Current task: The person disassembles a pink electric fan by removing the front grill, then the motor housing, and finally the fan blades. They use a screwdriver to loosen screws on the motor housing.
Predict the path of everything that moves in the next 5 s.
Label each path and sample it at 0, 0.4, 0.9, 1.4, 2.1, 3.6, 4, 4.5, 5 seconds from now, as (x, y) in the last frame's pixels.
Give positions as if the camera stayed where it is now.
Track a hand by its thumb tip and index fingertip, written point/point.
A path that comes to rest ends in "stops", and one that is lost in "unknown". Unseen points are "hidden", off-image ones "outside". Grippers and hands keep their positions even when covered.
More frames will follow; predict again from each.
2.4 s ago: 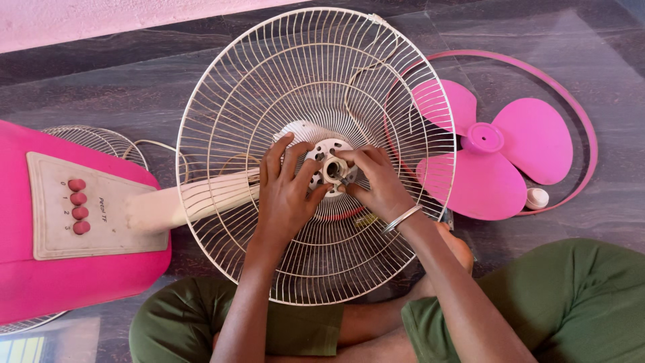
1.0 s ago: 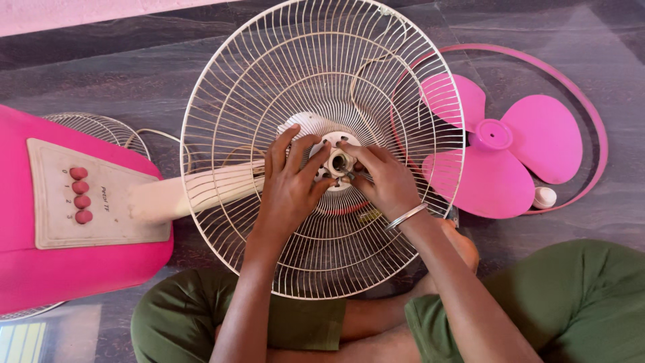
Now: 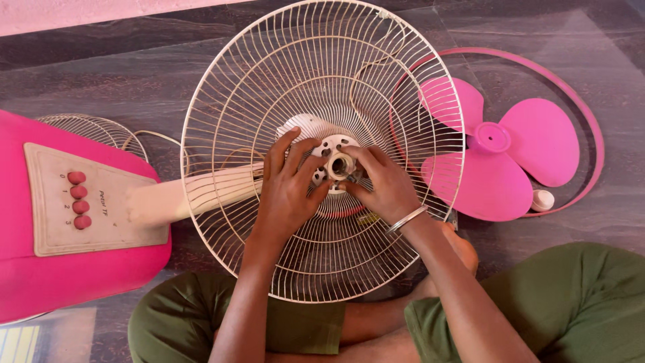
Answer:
left hand: (328, 182)/(323, 162) (329, 189)/(323, 162) (327, 185)/(325, 160) (332, 194)/(329, 153) (331, 186)/(330, 157) (340, 188)/(334, 161) (336, 187)/(332, 160) (337, 187)/(332, 163) (327, 192)/(323, 165)

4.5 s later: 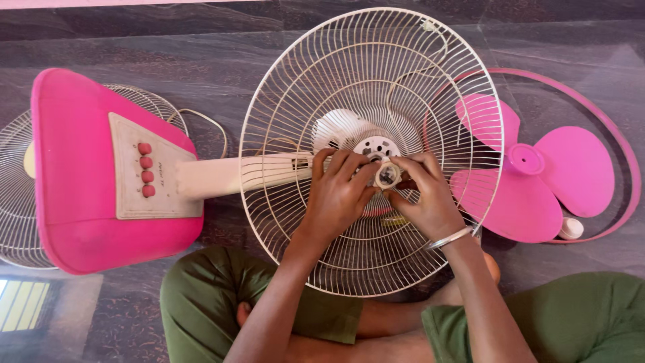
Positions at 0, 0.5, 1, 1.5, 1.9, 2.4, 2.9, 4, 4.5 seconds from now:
white plastic lock nut: (388, 175) (383, 181) (303, 216) (127, 307) (126, 306) (124, 303) stops
left hand: (377, 191)/(377, 166) (370, 194)/(371, 167) (292, 238)/(286, 203) (131, 332)/(99, 309) (141, 332)/(125, 318) (136, 336)/(107, 320) (246, 271)/(224, 258) (245, 206)/(253, 199) (245, 207)/(252, 202)
right hand: (387, 196)/(390, 159) (380, 204)/(391, 163) (310, 239)/(306, 199) (157, 312)/(131, 292) (153, 325)/(148, 307) (129, 320)/(119, 308) (288, 261)/(281, 251) (482, 176)/(476, 174) (480, 180)/(475, 179)

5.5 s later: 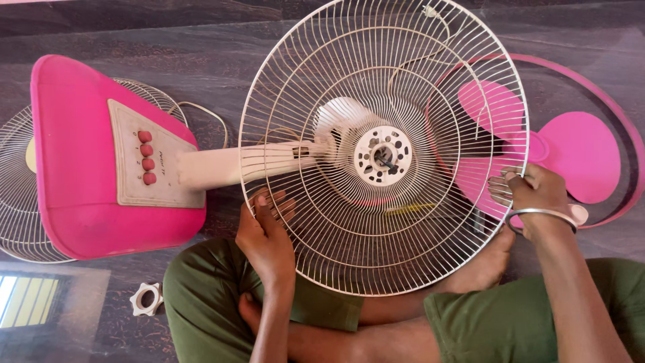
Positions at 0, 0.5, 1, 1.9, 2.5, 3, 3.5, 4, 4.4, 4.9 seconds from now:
white wire rear fan grill: (383, 154) (382, 158) (383, 162) (381, 161) (382, 164) (379, 167) (379, 166) (380, 159) (384, 151) (380, 144)
pink fan body with white neck and motor: (188, 170) (189, 165) (190, 164) (191, 158) (188, 165) (189, 161) (189, 156) (189, 172) (193, 205) (191, 183)
left hand: (262, 198)/(271, 191) (259, 203)/(271, 197) (261, 203)/(271, 197) (258, 201)/(266, 193) (261, 201)/(270, 196) (260, 203)/(268, 200) (255, 211)/(262, 206) (247, 212)/(252, 201) (247, 202)/(251, 189) (244, 190)/(252, 182)
right hand: (509, 176)/(503, 171) (513, 177)/(505, 173) (518, 183)/(513, 180) (513, 183)/(506, 182) (521, 180)/(513, 179) (516, 179)/(509, 180) (529, 184)/(520, 180) (527, 183)/(520, 178) (527, 174)/(520, 174) (539, 161)/(530, 155)

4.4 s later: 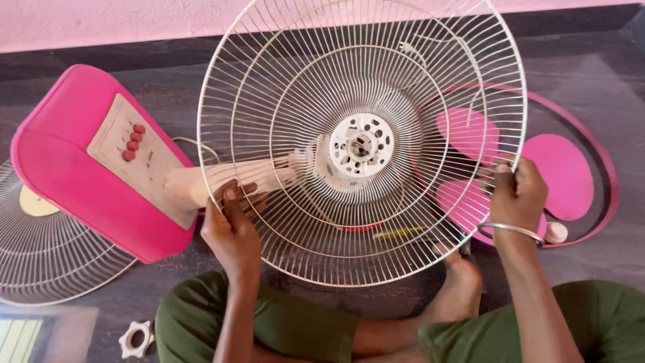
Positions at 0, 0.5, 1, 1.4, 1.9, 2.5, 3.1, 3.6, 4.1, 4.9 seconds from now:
white wire rear fan grill: (362, 143) (358, 137) (361, 155) (356, 161) (352, 157) (347, 156) (330, 121) (316, 97) (291, 58) (275, 61)
pink fan body with white neck and motor: (177, 188) (176, 171) (176, 154) (173, 153) (184, 151) (188, 168) (180, 173) stops
left hand: (231, 192)/(237, 180) (229, 181)/(238, 175) (237, 196)/(241, 196) (236, 199)/(248, 201) (234, 200)/(245, 199) (227, 197)/(239, 195) (209, 143)/(226, 150) (202, 124)/(215, 124) (184, 97)/(198, 98) (255, 120)/(245, 113)
right hand: (501, 164)/(496, 166) (510, 150)/(502, 146) (514, 166)/(505, 163) (505, 169)/(498, 166) (495, 160)/(489, 158) (473, 169)/(472, 163) (449, 132)/(448, 128) (435, 105)/(431, 106) (379, 109)/(373, 110) (343, 101)/(343, 99)

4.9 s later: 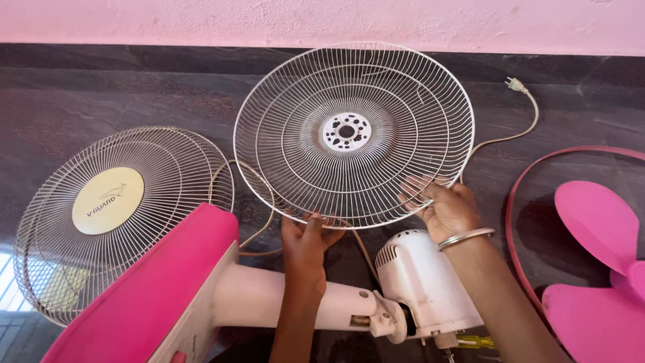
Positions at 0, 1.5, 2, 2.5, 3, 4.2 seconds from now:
pink fan body with white neck and motor: (228, 295) (228, 295) (227, 280) (232, 276) stops
left hand: (317, 213)/(304, 194) (325, 198)/(275, 188) (388, 291)/(368, 236) (364, 306)/(362, 264) (369, 308)/(367, 272) (369, 285)/(369, 268)
right hand: (422, 183)/(421, 178) (419, 195)/(420, 202) (438, 295)/(446, 217) (433, 307)/(449, 231) (439, 295)/(452, 232) (438, 269)/(450, 237)

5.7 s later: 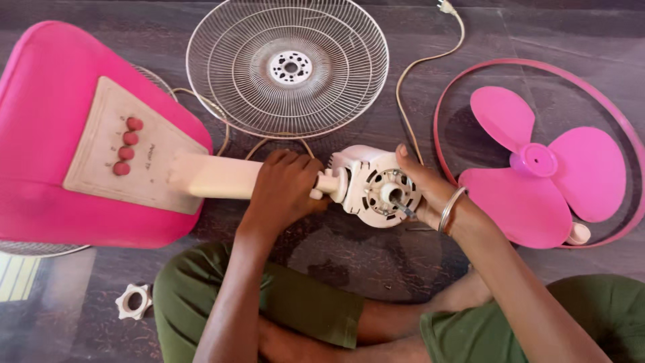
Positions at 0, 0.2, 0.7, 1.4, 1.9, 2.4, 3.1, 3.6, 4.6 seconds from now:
left hand: (322, 199)/(317, 174) (320, 199)/(315, 171) (323, 197)/(320, 145) (312, 203)/(291, 143) (313, 204)/(286, 164) (332, 211)/(308, 133) (370, 214)/(361, 131) (372, 210)/(361, 126) (374, 208)/(359, 126)
right hand: (404, 150)/(380, 170) (401, 158)/(378, 169) (397, 160)/(378, 166) (406, 159)/(393, 159) (398, 150)/(389, 151) (404, 150)/(401, 164) (420, 179)/(425, 172) (398, 203)/(397, 190) (397, 273)/(397, 249)

